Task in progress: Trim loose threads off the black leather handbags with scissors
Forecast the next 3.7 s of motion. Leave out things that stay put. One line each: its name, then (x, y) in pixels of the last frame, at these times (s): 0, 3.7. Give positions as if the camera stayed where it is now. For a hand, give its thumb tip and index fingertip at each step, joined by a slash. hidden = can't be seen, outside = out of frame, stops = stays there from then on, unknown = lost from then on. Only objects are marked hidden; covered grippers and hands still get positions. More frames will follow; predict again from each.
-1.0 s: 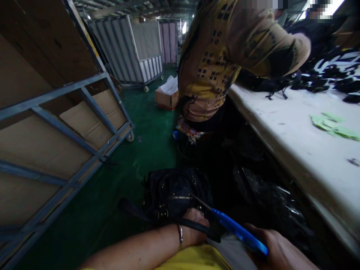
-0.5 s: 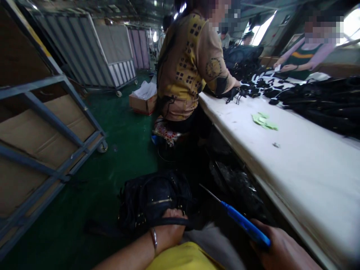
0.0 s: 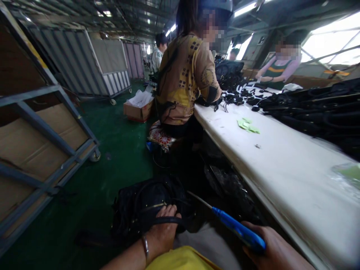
black leather handbag: (151, 206) (175, 174)
left hand: (174, 230)/(180, 216) (167, 173)/(165, 163)

